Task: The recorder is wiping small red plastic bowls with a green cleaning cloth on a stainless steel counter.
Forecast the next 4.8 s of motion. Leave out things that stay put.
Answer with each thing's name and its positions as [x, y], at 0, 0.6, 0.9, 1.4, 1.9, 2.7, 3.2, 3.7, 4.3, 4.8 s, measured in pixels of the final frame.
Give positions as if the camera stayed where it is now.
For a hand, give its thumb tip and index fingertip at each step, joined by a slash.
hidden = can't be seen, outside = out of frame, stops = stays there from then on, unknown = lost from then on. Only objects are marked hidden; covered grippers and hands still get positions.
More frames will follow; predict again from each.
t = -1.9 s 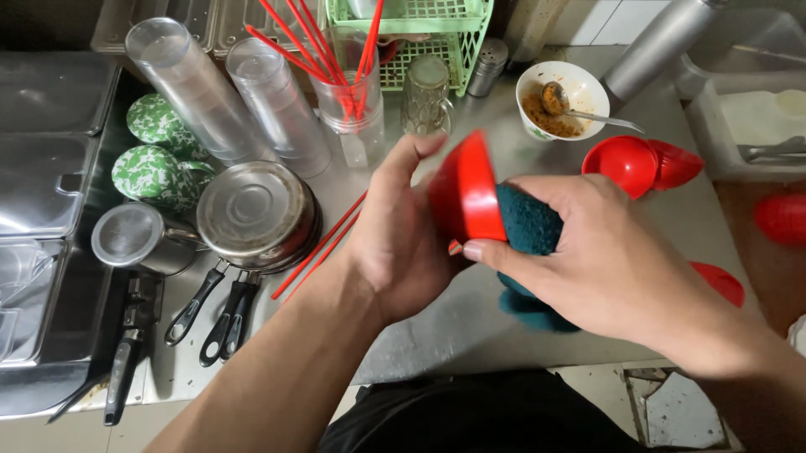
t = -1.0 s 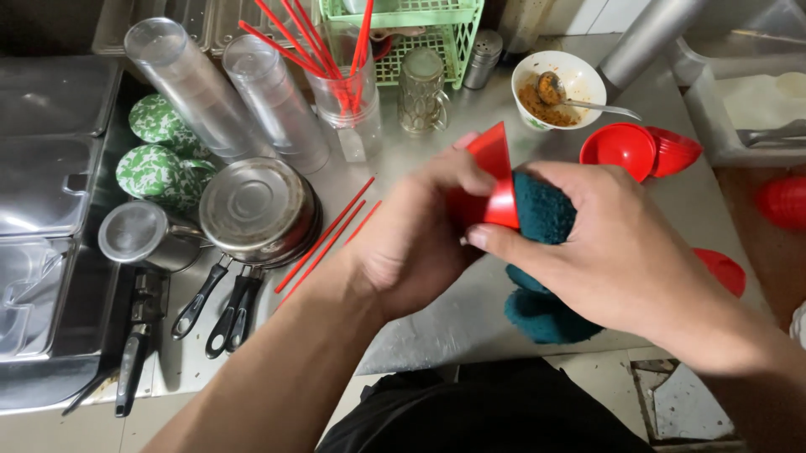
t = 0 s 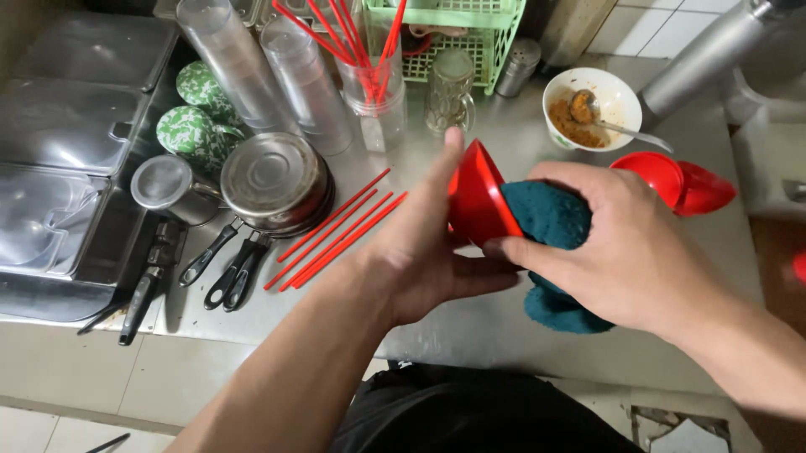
small red plastic bowl: [480, 198] [553, 203] [561, 212] [578, 193] [573, 187] [579, 195] [582, 174] [579, 177] [555, 184] [543, 208]
dark green cleaning cloth: [552, 239] [620, 245] [634, 243] [646, 226] [636, 213] [641, 223] [651, 209] [648, 220] [629, 223] [617, 218]
left hand: [461, 148]/[509, 197] [553, 167]/[558, 177] [532, 150]/[583, 213] [566, 152]/[597, 196] [543, 142]/[572, 179] [565, 145]/[581, 175] [587, 165]/[576, 141] [593, 144]/[584, 157] [581, 158]/[545, 149] [504, 136]/[589, 163]
right hand: [504, 253]/[521, 214] [576, 262]/[570, 214] [586, 267]/[594, 237] [595, 249]/[601, 216] [575, 248]/[589, 206] [586, 253]/[597, 205] [591, 241]/[600, 205] [596, 237]/[593, 209] [580, 255]/[585, 214] [599, 212]/[582, 152]

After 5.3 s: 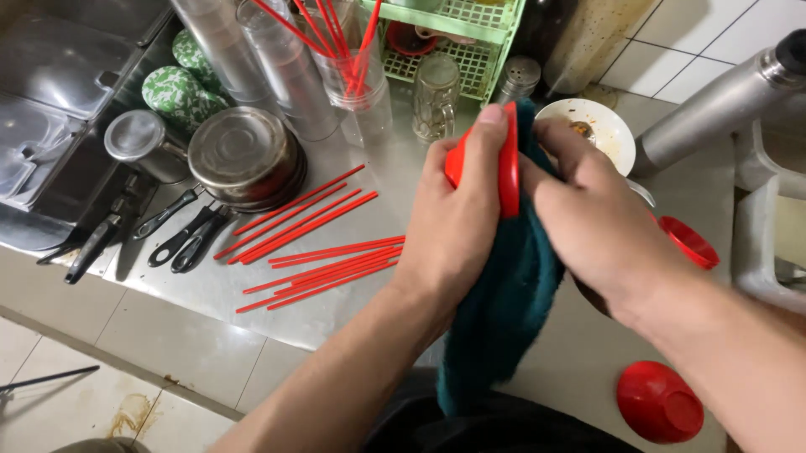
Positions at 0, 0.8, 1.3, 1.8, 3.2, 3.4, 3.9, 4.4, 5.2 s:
small red plastic bowl: [489, 161] [475, 190] [475, 173] [501, 143] [461, 153] [460, 151] [474, 196] [457, 193] [463, 217]
dark green cleaning cloth: [508, 277] [536, 252] [554, 230] [569, 215] [486, 174] [484, 173] [534, 269] [503, 243] [506, 270]
left hand: [493, 117]/[493, 142] [449, 123]/[506, 180] [434, 103]/[513, 184] [472, 129]/[510, 136] [428, 122]/[508, 172] [424, 126]/[507, 171] [444, 133]/[501, 175] [437, 129]/[504, 179] [439, 159]/[502, 207]
right hand: [511, 162]/[502, 150] [481, 275]/[474, 184] [496, 245]/[500, 192] [492, 208]/[510, 138] [455, 211]/[478, 136] [451, 211]/[473, 140] [452, 193]/[469, 174] [445, 229]/[460, 187] [456, 250]/[468, 191]

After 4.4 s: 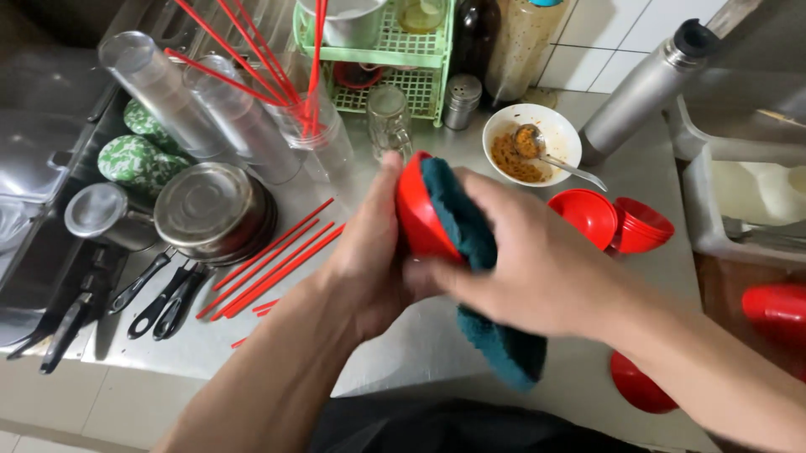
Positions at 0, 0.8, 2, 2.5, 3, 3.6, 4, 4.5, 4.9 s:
small red plastic bowl: [426, 211] [435, 233] [309, 257] [321, 276] [322, 258] [317, 261] [369, 278] [426, 300] [474, 271]
dark green cleaning cloth: [476, 252] [484, 276] [307, 325] [303, 289] [333, 304] [359, 326] [397, 301] [428, 258] [534, 311]
left hand: [396, 155]/[467, 191] [403, 183]/[470, 217] [304, 222]/[349, 237] [307, 230]/[357, 258] [304, 214]/[345, 243] [291, 207]/[331, 226] [357, 224]/[387, 254] [391, 206]/[456, 240] [438, 231]/[474, 240]
right hand: [419, 248]/[427, 206] [434, 266]/[435, 208] [283, 239]/[310, 242] [292, 290]/[290, 254] [322, 231]/[310, 259] [346, 238]/[348, 257] [381, 232]/[405, 230] [417, 269]/[419, 242] [509, 221]/[501, 224]

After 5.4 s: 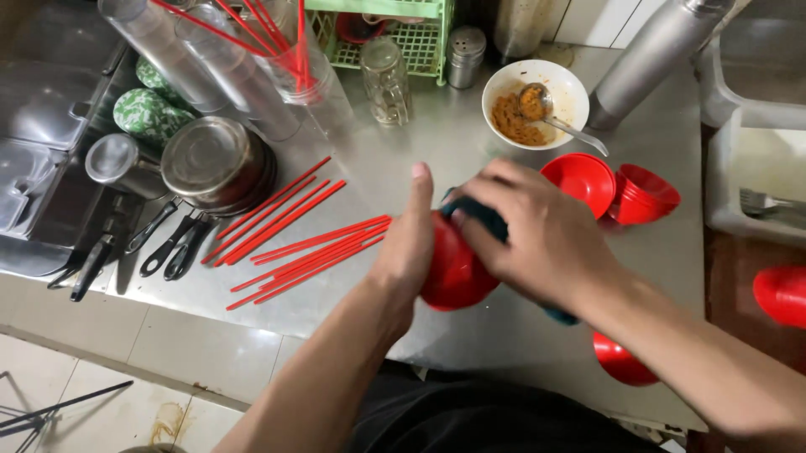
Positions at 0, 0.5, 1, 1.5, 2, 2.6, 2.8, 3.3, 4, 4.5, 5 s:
small red plastic bowl: [457, 266] [433, 198] [439, 251] [371, 235] [289, 219] [260, 243] [244, 215] [264, 203] [327, 191] [420, 203] [498, 252]
dark green cleaning cloth: [484, 220] [460, 217] [468, 228] [414, 254] [342, 264] [299, 254] [288, 259] [239, 192] [336, 216] [474, 212] [542, 204]
left hand: [411, 170]/[474, 213] [406, 188]/[464, 182] [394, 207]/[432, 207] [325, 195]/[370, 198] [223, 181]/[286, 175] [216, 178]/[275, 197] [197, 174]/[249, 175] [239, 163]/[279, 164] [294, 155]/[344, 157] [384, 167]/[431, 166] [466, 170]/[518, 205]
right hand: [461, 214]/[461, 195] [455, 237]/[451, 196] [442, 225]/[453, 206] [373, 216]/[393, 204] [300, 169]/[319, 170] [242, 169]/[261, 165] [258, 168]/[283, 182] [216, 181]/[225, 161] [321, 206]/[317, 185] [441, 196]/[453, 180] [507, 208]/[503, 195]

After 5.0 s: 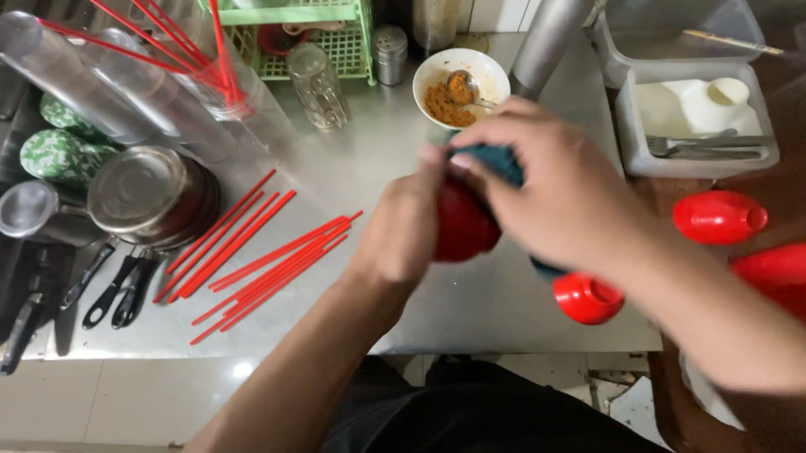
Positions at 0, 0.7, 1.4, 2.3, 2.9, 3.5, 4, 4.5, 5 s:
small red plastic bowl: [463, 221] [467, 209] [502, 214] hidden hidden hidden hidden hidden hidden
dark green cleaning cloth: [495, 167] [546, 235] [560, 293] [454, 289] [455, 290] [473, 276] [461, 280] [498, 259] [451, 250]
small red plastic bowl: [588, 296] [588, 296] [588, 296] [588, 296] [588, 296] [588, 296] [591, 219] [480, 162] [391, 150]
left hand: [422, 148]/[474, 177] [446, 155]/[476, 170] [432, 184]/[521, 194] [411, 182]/[453, 208] [402, 187]/[449, 207] [427, 184]/[453, 199] [443, 201]/[466, 188] [389, 129]/[468, 121] [336, 109]/[372, 97]
right hand: [464, 175]/[459, 166] [503, 179]/[487, 153] [566, 154]/[507, 165] unknown

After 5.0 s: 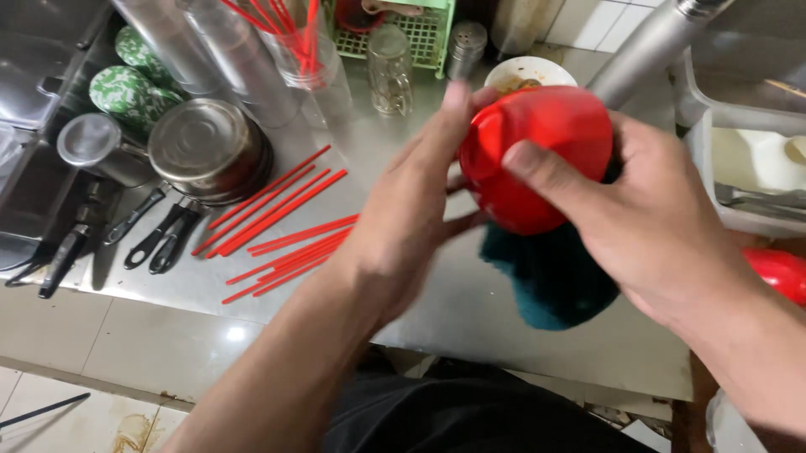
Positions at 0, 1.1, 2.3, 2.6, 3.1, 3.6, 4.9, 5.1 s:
dark green cleaning cloth: [554, 271] [310, 142] [314, 252] [379, 228] [348, 232] [334, 230] [378, 235] [418, 244]
small red plastic bowl: hidden outside [111, 88] [115, 96] outside outside [0, 77] [130, 98]
left hand: [472, 105]/[486, 97] outside [300, 102]/[343, 148] [298, 115]/[350, 142] [250, 97]/[328, 136] [242, 97]/[315, 123] [272, 95]/[366, 145] [307, 105]/[396, 151]
right hand: [526, 157]/[503, 135] [275, 75]/[263, 45] [273, 171]/[300, 156] [341, 193]/[365, 184] [293, 194]/[323, 170] [276, 193]/[313, 158] [325, 206]/[346, 171] [353, 207]/[384, 172]

